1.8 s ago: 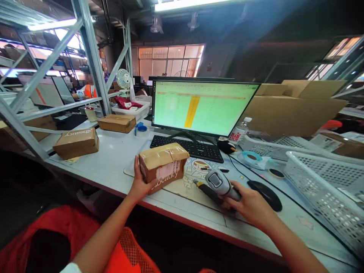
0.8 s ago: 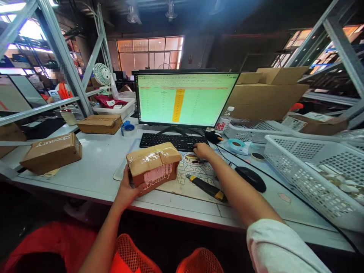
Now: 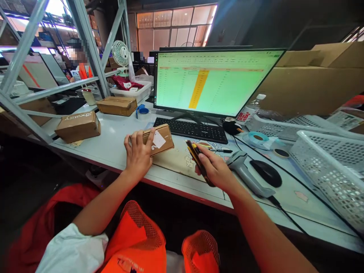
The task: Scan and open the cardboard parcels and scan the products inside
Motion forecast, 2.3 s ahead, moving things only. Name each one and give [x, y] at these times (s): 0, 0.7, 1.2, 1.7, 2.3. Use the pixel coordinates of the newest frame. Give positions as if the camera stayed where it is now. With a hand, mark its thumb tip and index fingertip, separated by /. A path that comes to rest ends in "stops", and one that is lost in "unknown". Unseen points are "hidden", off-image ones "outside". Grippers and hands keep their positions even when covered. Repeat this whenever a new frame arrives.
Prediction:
taped cardboard parcel with pink label: [155, 140] [146, 135] [163, 154] [166, 156] [169, 161]
black and yellow utility knife: [200, 162] [199, 159] [213, 159] [225, 179] [148, 140]
left hand: [147, 154]/[154, 130] [143, 149]/[132, 128] [150, 168]/[146, 151] [151, 170]/[149, 155] [149, 171]/[147, 149]
right hand: [197, 154]/[193, 146] [193, 160]/[192, 149] [199, 145]/[193, 144] [213, 162]/[206, 154] [156, 142]/[153, 140]

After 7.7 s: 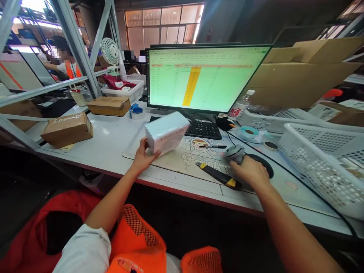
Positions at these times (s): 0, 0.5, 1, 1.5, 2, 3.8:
grey barcode scanner: [235, 155] [234, 155] [232, 156] [239, 157] [244, 160] [244, 160]
pink and pale blue product box: [167, 133] [181, 161] [176, 157] [152, 145] [154, 147] hidden
left hand: [159, 153]/[150, 139] [160, 155]/[172, 154] [150, 154]/[162, 147] [145, 155]/[138, 144] [150, 160]/[144, 149] unknown

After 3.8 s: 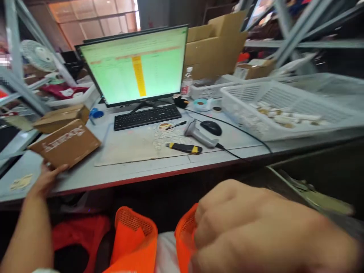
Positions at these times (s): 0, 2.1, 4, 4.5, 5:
cardboard parcel with beauty logo: hidden [129, 142] [131, 146] [116, 139] [130, 134]
black and yellow utility knife: [184, 148] [184, 148] [165, 139] [167, 143] [169, 147]
right hand: [212, 179]/[204, 153] [170, 120]/[171, 116] [159, 130]/[158, 130] unknown

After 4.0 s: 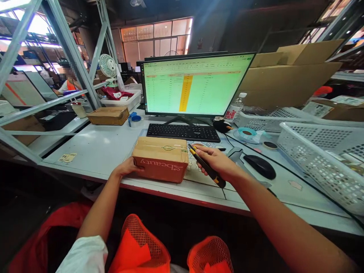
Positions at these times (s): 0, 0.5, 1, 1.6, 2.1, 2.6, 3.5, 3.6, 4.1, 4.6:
cardboard parcel with beauty logo: [161, 159] [151, 146] [163, 147] [144, 144] [145, 135] [166, 156] [161, 157] [160, 157] [164, 155] [167, 155]
black and yellow utility knife: [207, 166] [208, 171] [209, 176] [169, 139] [194, 150] [173, 145] [219, 159] [219, 159] [218, 162] [218, 166]
left hand: [144, 171]/[148, 159] [146, 164]/[144, 144] [149, 160]/[139, 139] [149, 153]/[150, 130] [145, 151]/[125, 129] [158, 169]/[145, 139] [143, 168]/[136, 145] [142, 165]/[132, 142] [161, 159]/[157, 148] [163, 164]/[159, 152]

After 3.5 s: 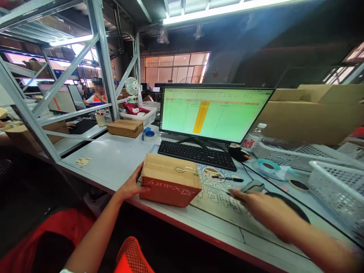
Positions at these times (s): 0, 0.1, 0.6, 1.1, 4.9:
black and yellow utility knife: [239, 197] [239, 198] [239, 202] [239, 207] [239, 207]
pale blue product box: hidden hidden hidden [173, 172] [174, 162]
left hand: [149, 188]/[146, 161] [148, 184]/[142, 158] [169, 183]/[167, 170] [171, 190]/[168, 175] [173, 178]/[164, 166]
right hand: [241, 194]/[230, 188] [236, 206]/[224, 192] [196, 171]/[191, 163] [178, 151]/[184, 153] [276, 219]/[283, 208]

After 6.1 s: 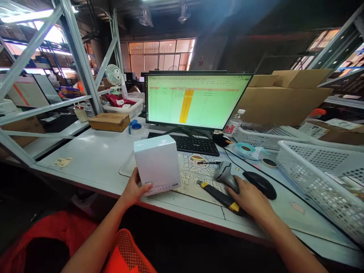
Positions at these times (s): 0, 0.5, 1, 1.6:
pale blue product box: [158, 165] [267, 216] hidden hidden
left hand: [152, 183]/[146, 169] [168, 208]/[171, 182] [136, 179]/[135, 173] [137, 178]/[134, 173]
right hand: [226, 185]/[232, 176] [267, 243]/[252, 215] unknown

